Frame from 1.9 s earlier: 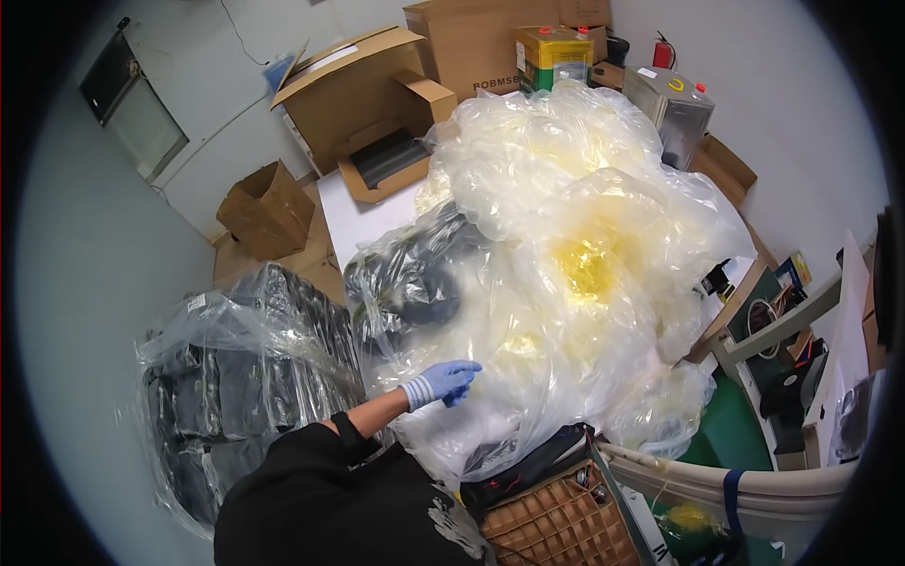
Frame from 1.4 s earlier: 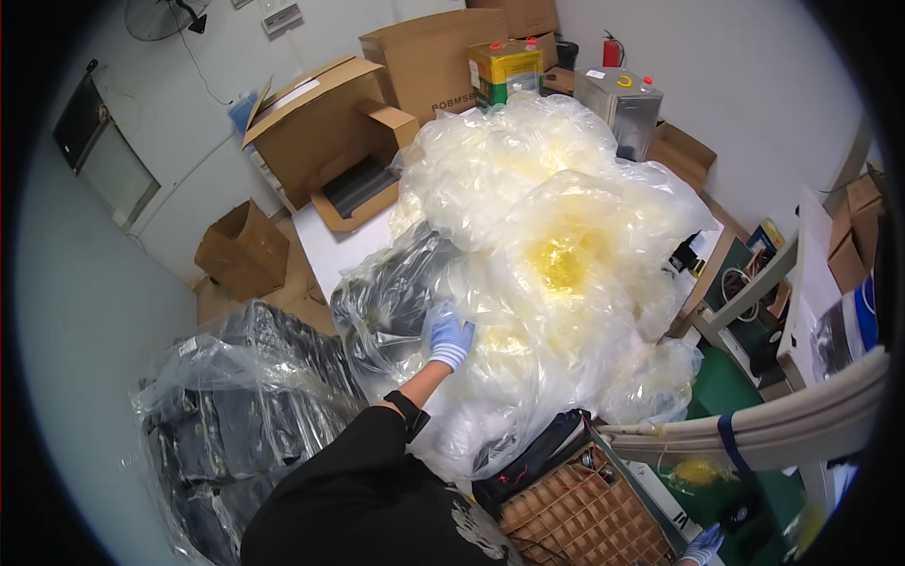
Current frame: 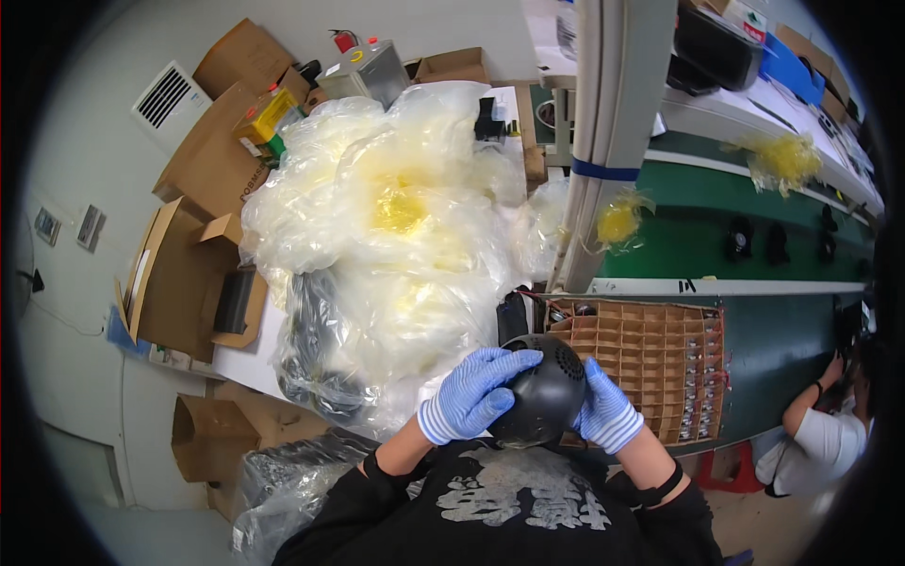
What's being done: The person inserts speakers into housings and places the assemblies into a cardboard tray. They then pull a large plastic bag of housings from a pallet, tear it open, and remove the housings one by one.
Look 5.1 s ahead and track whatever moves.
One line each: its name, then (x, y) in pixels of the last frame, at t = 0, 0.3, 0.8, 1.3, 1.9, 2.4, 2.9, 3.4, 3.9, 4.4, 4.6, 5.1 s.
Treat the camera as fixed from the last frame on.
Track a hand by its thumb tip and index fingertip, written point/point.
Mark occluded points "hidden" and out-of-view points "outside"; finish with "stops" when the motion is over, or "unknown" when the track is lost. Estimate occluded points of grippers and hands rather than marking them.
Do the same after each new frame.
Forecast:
black housing shell with grille: (556, 376) (555, 389) (553, 361) (553, 349) (533, 382) (527, 356) (565, 380) (646, 356) (673, 348) (635, 371) stops
plain black domed housing shell: (523, 403) (540, 370) (555, 372) (529, 370) (520, 355) (494, 336) (567, 403) (718, 318) (644, 259) (585, 345) (508, 317) (465, 335)
strip of clear tape: hidden (549, 384) (563, 361) (566, 355) (681, 292) (621, 231) hidden hidden hidden hidden hidden hidden
strip of clear tape: hidden hidden hidden hidden hidden hidden hidden hidden (614, 369) (609, 376) (612, 352) (610, 230)
left hand: (515, 394)/(527, 351) (521, 351)/(525, 328) (532, 354)/(522, 322) (551, 350)/(527, 308) (524, 366)/(523, 337) (501, 347)/(506, 317) (533, 346)/(561, 342) (512, 353)/(532, 384) (487, 308)/(511, 346) (483, 293)/(497, 319) (426, 285)/(455, 290) (400, 301)/(423, 300)
right hand: (589, 356)/(544, 359) (578, 409)/(604, 367) (544, 393)/(578, 377) (554, 393)/(565, 390) (709, 300)/(698, 315) (659, 238)/(629, 234) (578, 420)/(581, 324) (677, 373)/(657, 319) (694, 345)/(698, 331) (599, 397)/(624, 342) (637, 342)/(644, 338) (596, 244)/(625, 241)

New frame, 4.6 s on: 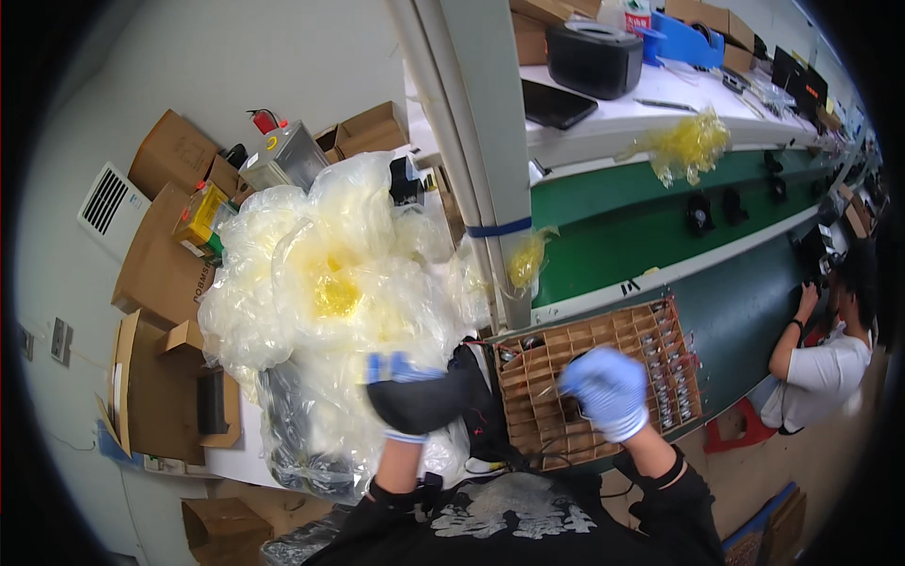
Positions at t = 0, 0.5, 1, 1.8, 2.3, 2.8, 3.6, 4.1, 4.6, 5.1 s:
black housing shell with grille: (574, 400) (574, 400) (574, 400) (574, 400) (598, 394) (494, 467) (469, 451) (468, 471) (464, 468) (465, 453)
plain black domed housing shell: (424, 400) (408, 411) (556, 406) (651, 292) (683, 242) stops
small speaker with red wire: hidden hidden hidden hidden hidden hidden (671, 330) (609, 376) (609, 362) (605, 372)
strip of clear tape: (552, 389) (534, 267) hidden hidden hidden hidden hidden hidden hidden hidden
left hand: (375, 364)/(400, 364) (359, 379)/(378, 376) (484, 354)/(502, 373) (463, 399)/(476, 389) (494, 407)/(508, 397) (488, 434)/(531, 446) (444, 421)/(489, 417) (442, 436)/(497, 440) (436, 437)/(492, 437) (438, 427)/(485, 426)
right hand: (575, 373)/(579, 369) (522, 286)/(552, 273) (536, 408)/(517, 401) (655, 259)/(654, 257) (604, 394)/(609, 379) (558, 410)/(555, 402) (664, 333)/(666, 334) (616, 415)/(614, 406) (600, 386)/(625, 364) (592, 390)/(605, 363)

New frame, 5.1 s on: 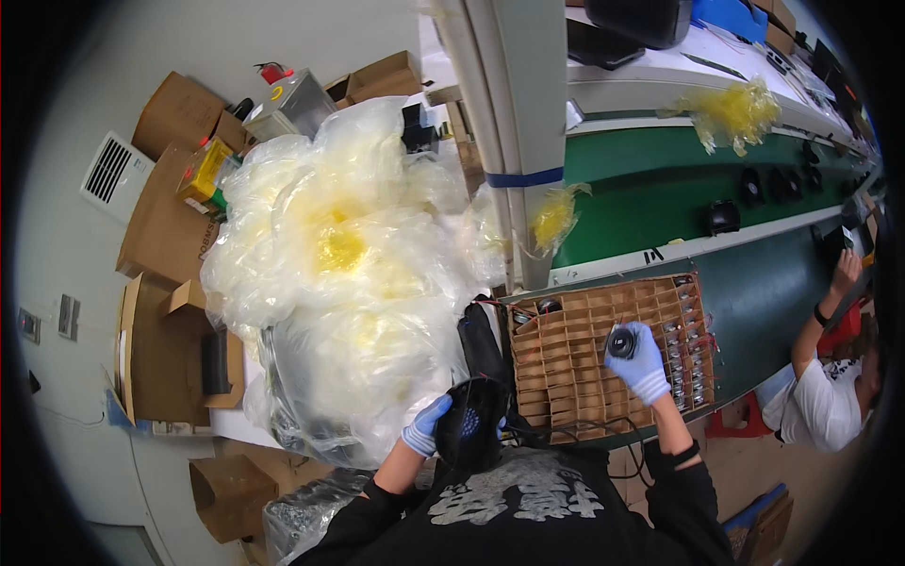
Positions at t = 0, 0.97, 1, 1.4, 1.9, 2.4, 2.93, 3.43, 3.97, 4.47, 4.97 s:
black housing shell with grille: (471, 423) (484, 430) (487, 435) (512, 419) (531, 383) (542, 381) (528, 383) (519, 385) (522, 380) (605, 363) (655, 207)
small speaker with red wire: (622, 342) (540, 472) (536, 460) (517, 423) (537, 399) (545, 384) (530, 383) (523, 388) (529, 384) (596, 369) (663, 209)
left hand: (444, 393)/(493, 393) (452, 396)/(515, 380) (453, 399)/(514, 380) (463, 394)/(523, 374) (482, 352)/(526, 344) (504, 343)/(554, 344) (488, 349)/(540, 345) (490, 348)/(541, 346) (491, 340)/(547, 346) (549, 325)/(595, 356) (403, 373)/(432, 373)
right hand: (608, 361)/(623, 333) (563, 493)/(554, 472) (554, 479)/(556, 457) (519, 441)/(516, 423) (521, 406)/(527, 401) (551, 412)/(548, 389) (541, 416)/(536, 395) (537, 413)/(532, 395) (569, 385)/(562, 369) (607, 344)/(599, 335) (668, 230)/(668, 220)

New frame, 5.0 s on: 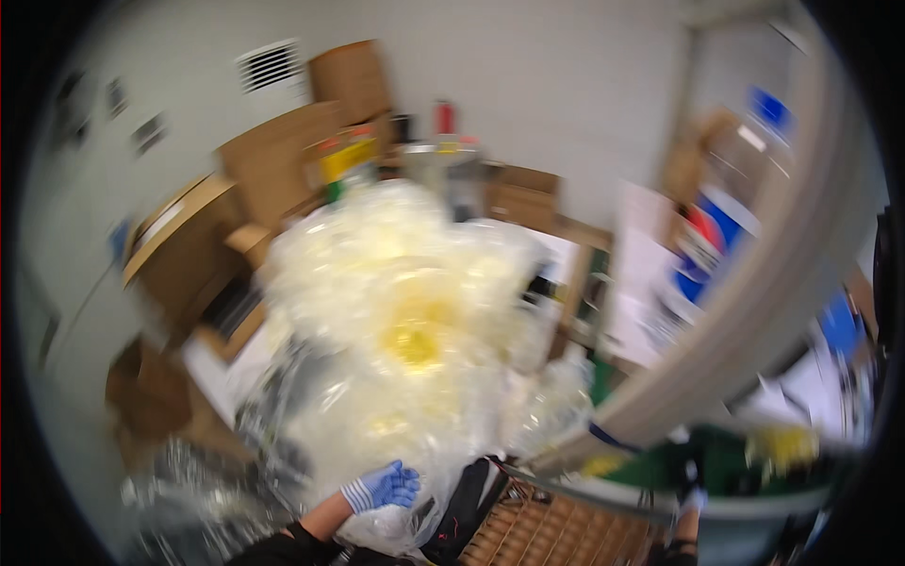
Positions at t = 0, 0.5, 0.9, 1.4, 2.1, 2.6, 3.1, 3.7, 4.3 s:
black housing shell with grille: (686, 468) (699, 482) (713, 496) stops
small speaker with red wire: (690, 471) (703, 481) (716, 491) stops
black housing shell with grille: hidden hidden hidden (322, 451) (445, 543) (458, 537) (464, 501) (465, 519) (464, 534)
plain black domed housing shell: hidden hidden hidden (330, 451) (463, 540) (476, 537) (485, 500) (487, 517) (487, 531)
left hand: (400, 459)/(421, 477) (402, 449)/(416, 452) (325, 417)/(307, 413) (328, 436)/(322, 428) (460, 532)/(471, 514) (479, 530)/(492, 508) (476, 478)/(481, 456) (478, 494)/(490, 470) (484, 534)/(491, 501)
right hand: (680, 487)/(686, 478) (700, 466)/(697, 468) (687, 508)/(680, 503) (600, 528)/(601, 515) outside/(454, 553) outside (612, 517)/(609, 516) (637, 465)/(641, 479) (490, 561)/(505, 552)

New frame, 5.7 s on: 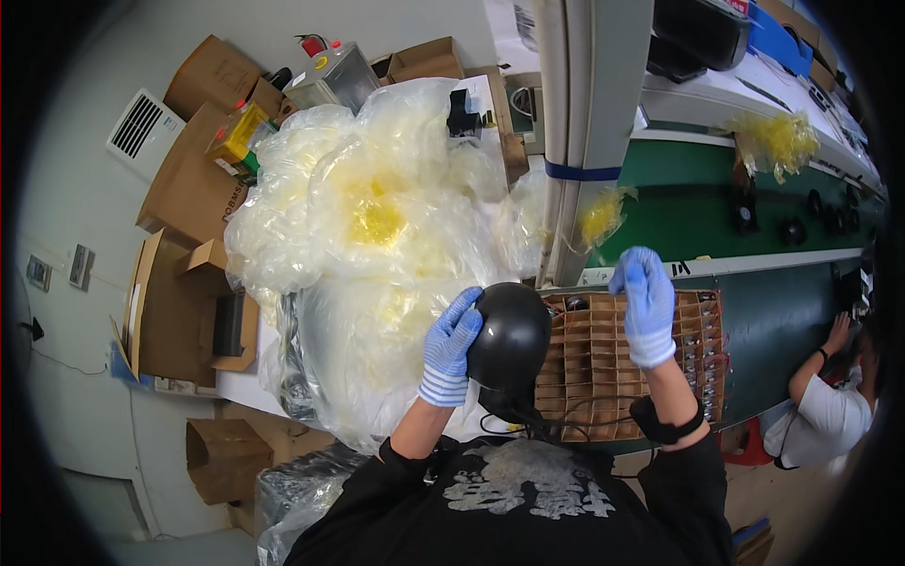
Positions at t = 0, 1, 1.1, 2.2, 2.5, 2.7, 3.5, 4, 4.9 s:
black housing shell with grille: (491, 347) (494, 452) (491, 452) (523, 389) (534, 364) (535, 371) (452, 395) (403, 358) (497, 402)
plain black domed housing shell: (512, 335) (548, 462) (554, 460) (667, 283) (715, 219) (743, 225) stops
strip of clear tape: hidden hidden hidden hidden hidden hidden (534, 359) (603, 230) (625, 257)
left hand: (476, 314)/(476, 292) (519, 383)/(542, 378) (516, 381)/(541, 379) (488, 364)/(496, 389) (513, 373)/(514, 378) (512, 374)/(518, 384) (359, 330)/(383, 346) (306, 344)/(346, 364) (430, 420)/(464, 410)
right hand: (628, 266)/(619, 279) (558, 489)/(536, 394) (563, 487)/(547, 391) (695, 279)/(680, 275) (731, 224)/(719, 224) (600, 338)/(591, 324) (577, 336)/(582, 354) (626, 211)/(618, 224) (625, 278)/(619, 288)

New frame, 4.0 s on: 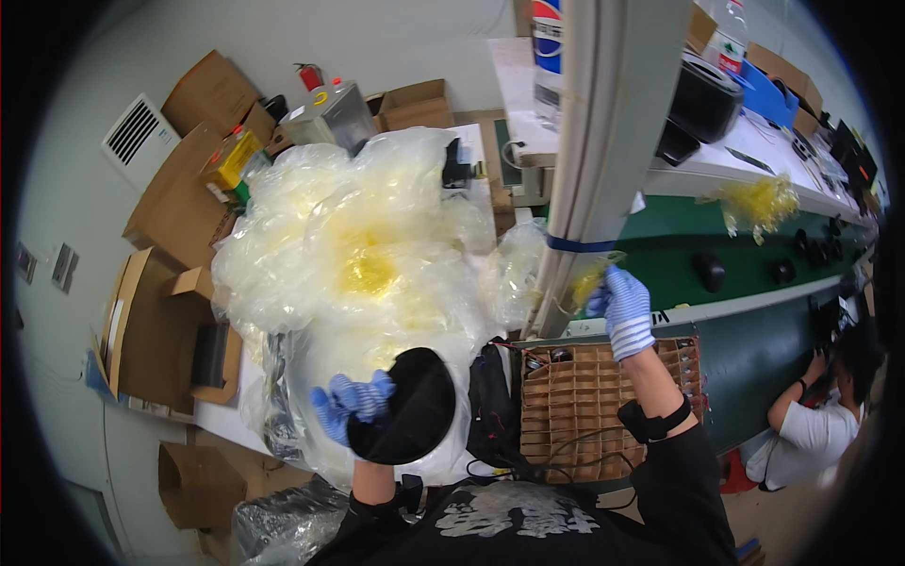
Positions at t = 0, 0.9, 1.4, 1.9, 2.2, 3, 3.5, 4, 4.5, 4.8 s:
black housing shell with grille: (403, 408) (498, 450) (479, 434) (504, 435) (506, 448) (499, 422) (513, 427) (503, 486) (503, 449) (497, 449)
strip of clear tape: (591, 287) (611, 312) (590, 282) (600, 318) (607, 316) (594, 287) hidden hidden hidden hidden
left hand: (306, 391)/(347, 412) (440, 468)/(465, 457) (425, 441)/(450, 444) (463, 464)/(480, 452) (461, 473)/(480, 462) (464, 437)/(478, 439) (525, 480)/(518, 470) (504, 449)/(523, 435) (489, 414)/(524, 422) (480, 420)/(516, 425)
right hand: (613, 270)/(605, 282) (610, 332)/(604, 340) (587, 291)/(589, 296) (582, 354)/(588, 336) (608, 334)/(603, 332) (588, 296)/(591, 316) (523, 450)/(526, 394) (526, 470)/(515, 442) (689, 369)/(696, 376) (683, 366)/(689, 372)

